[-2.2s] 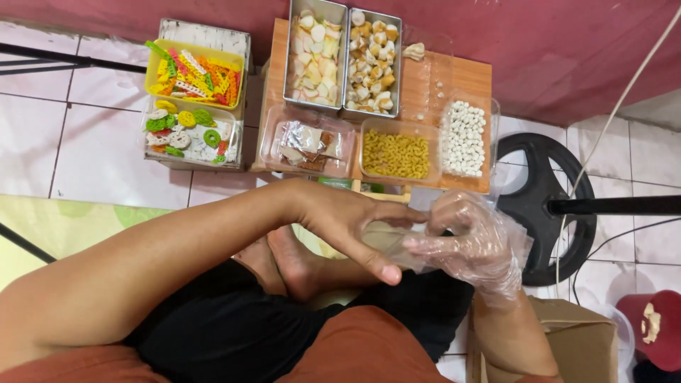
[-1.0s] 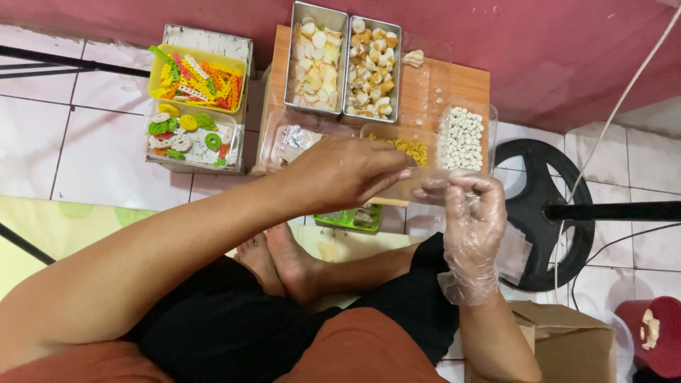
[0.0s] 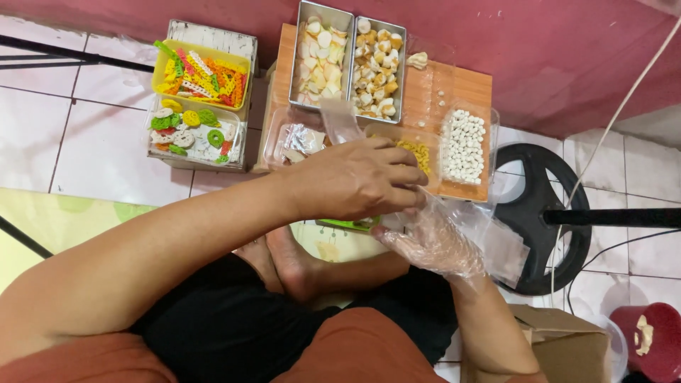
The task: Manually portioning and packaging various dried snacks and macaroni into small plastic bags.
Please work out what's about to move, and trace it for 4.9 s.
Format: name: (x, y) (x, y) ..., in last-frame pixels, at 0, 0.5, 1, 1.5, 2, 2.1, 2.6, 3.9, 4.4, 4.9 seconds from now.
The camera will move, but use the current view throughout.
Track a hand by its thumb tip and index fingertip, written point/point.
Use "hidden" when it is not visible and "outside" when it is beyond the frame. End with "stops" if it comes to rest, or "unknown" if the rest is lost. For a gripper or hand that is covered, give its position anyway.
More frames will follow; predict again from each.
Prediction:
small clear plastic bag: (372, 181) (358, 190) (360, 209) (358, 203) (358, 185) (358, 182) (359, 166) (182, 212) (173, 206) (173, 202)
round yellow lattice cracker: (190, 118) (190, 118) (190, 118) (190, 118) (190, 118) (190, 118) (190, 118) (190, 118) (190, 143) (190, 175)
left hand: (410, 210)/(402, 201) (370, 276)/(417, 188) (359, 292)/(425, 197) (370, 266)/(425, 184) (375, 245)/(430, 168) (377, 240)/(428, 164) (374, 199)/(389, 134) (205, 223)/(164, 188) (199, 219)/(158, 187) (196, 210)/(150, 184)
right hand: (385, 238)/(385, 202) (377, 266)/(367, 227) (368, 283)/(365, 256) (391, 291)/(378, 226) (404, 244)/(401, 201) (401, 243)/(399, 199) (399, 221)/(404, 173) (192, 156)/(189, 145) (152, 150)/(159, 138) (144, 179)/(136, 172)

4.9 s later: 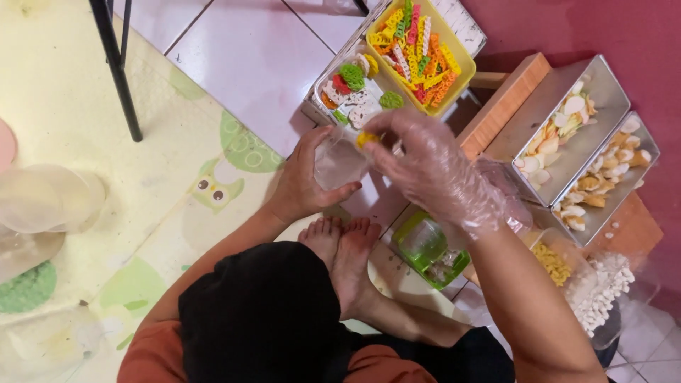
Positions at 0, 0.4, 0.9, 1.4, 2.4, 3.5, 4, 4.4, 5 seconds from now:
small clear plastic bag: (339, 163) (343, 168) (344, 170) (343, 170) (390, 192) (458, 288) (444, 254) (462, 253) (466, 233)
few colorful lattice stick crackers: hidden hidden hidden (436, 33) (426, 194) hidden hidden hidden hidden
left hand: (356, 187)/(329, 127) (358, 190)/(338, 134) (359, 191)/(341, 136) (356, 191)/(341, 135) (401, 216)/(399, 152) (453, 310)/(487, 260) (435, 283)/(455, 226) (446, 276)/(476, 222) (461, 263)/(480, 198)
right hand: (367, 144)/(366, 131) (429, 57)/(434, 43) (408, 59)/(422, 42) (432, 48)/(440, 35) (423, 206)/(439, 191) (505, 357)/(510, 349) (602, 254)/(612, 243) (601, 150)/(628, 117) (571, 118)/(583, 102)

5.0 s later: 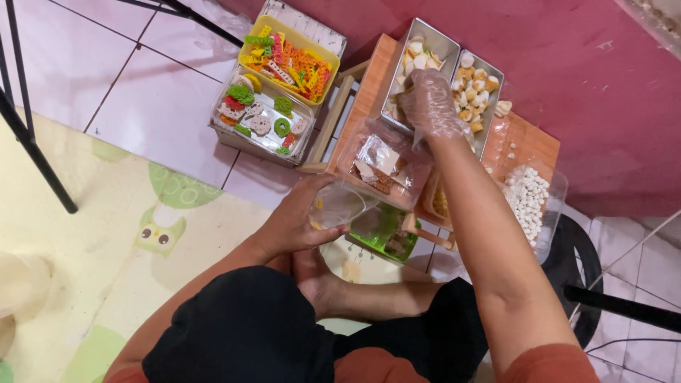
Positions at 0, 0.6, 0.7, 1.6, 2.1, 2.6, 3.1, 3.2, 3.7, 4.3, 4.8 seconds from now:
small clear plastic bag: (335, 207) (353, 151) (363, 138) (408, 146) (404, 141) (400, 143) (402, 141) (403, 140) (397, 132) stops
handful of pale oval crackers: hidden (449, 91) (460, 94) (459, 109) (437, 120) (434, 123) (434, 123) (434, 122) hidden hidden hidden
left hand: (341, 232)/(335, 177) (379, 171)/(366, 103) (393, 148)/(380, 86) (422, 160)/(426, 102) (415, 156)/(419, 99) (413, 158)/(416, 103) (416, 159)/(419, 100) (417, 159)/(420, 98) (411, 150)/(409, 92) (407, 153)/(400, 95) (404, 154)/(403, 98)
right hand: (406, 104)/(407, 90) (441, 90)/(441, 82) (459, 89)/(456, 82) (480, 120)/(481, 109) (457, 128)/(462, 122) (457, 126)/(459, 131) (456, 135)/(457, 131) (454, 137)/(452, 129) (452, 110)/(450, 95) (417, 128)/(421, 124) (461, 111)/(475, 101)

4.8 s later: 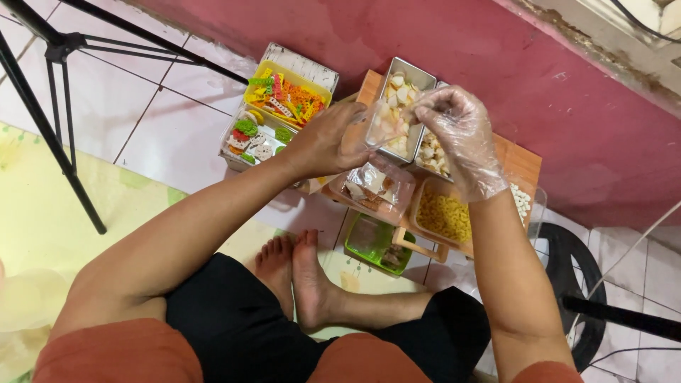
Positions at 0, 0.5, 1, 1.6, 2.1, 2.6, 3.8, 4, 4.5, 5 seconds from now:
right hand: (412, 116)/(423, 107) (404, 121)/(403, 110) (412, 127)/(408, 115) (413, 105)/(414, 97) (405, 127)/(407, 117) (397, 139)/(399, 135) (412, 110)/(412, 101) (403, 131)/(405, 121) (405, 111)/(402, 109) (430, 128)/(428, 121)

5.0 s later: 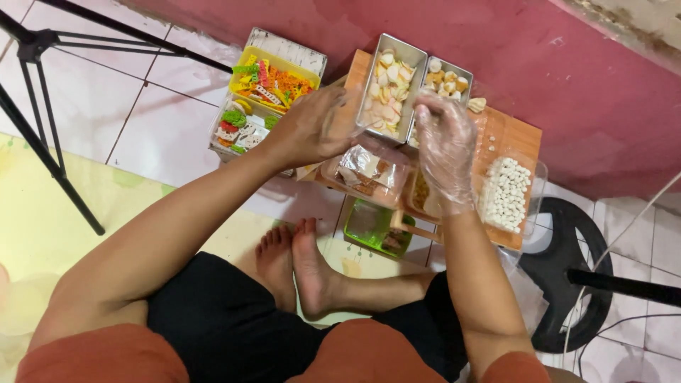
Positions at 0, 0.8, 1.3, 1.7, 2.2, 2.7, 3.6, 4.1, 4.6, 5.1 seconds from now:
small clear plastic bag: (338, 128) (376, 195) (385, 215) (382, 211) (382, 211) (382, 211) (384, 204) (387, 197) stops
handful of brown and white crackers: hidden hidden hidden hidden hidden hidden (444, 128) (445, 157) hidden hidden
left hand: (354, 146)/(346, 93) (389, 216)/(398, 166) (400, 233)/(406, 187) (402, 228)/(407, 186) (406, 227)/(409, 184) (405, 226)/(409, 185) (404, 215)/(406, 172) (404, 205)/(402, 165) stops
right hand: (420, 109)/(416, 101) (467, 141)/(471, 129) (452, 123)/(453, 112) (458, 119)/(464, 122) (448, 136)/(442, 123) (452, 133)/(447, 125) (448, 130)/(448, 129) (444, 164)/(445, 152) (455, 154)/(458, 146) (459, 145)/(458, 129)

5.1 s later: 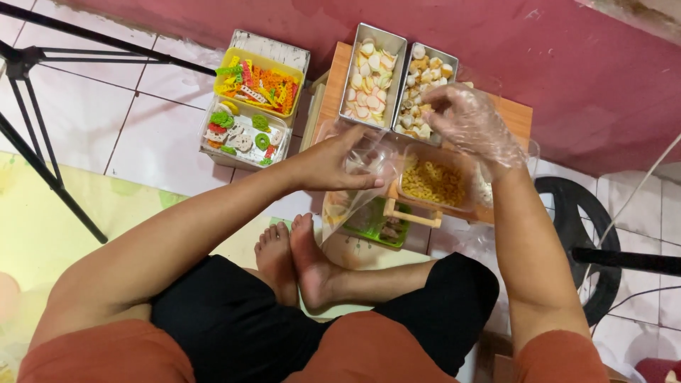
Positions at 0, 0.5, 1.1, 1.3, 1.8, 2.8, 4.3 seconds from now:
left hand: (375, 185)/(373, 144) (377, 187)/(375, 145) (373, 185)/(371, 142) (374, 186)/(372, 142) (376, 187)/(376, 145) (373, 187)/(371, 144) (393, 190)/(395, 135)
right hand: (428, 120)/(426, 103) (440, 107)/(438, 100) (424, 110)/(430, 108) (421, 108)/(425, 96) (437, 118)/(436, 111) (422, 134)/(427, 127) (407, 176)/(408, 154)

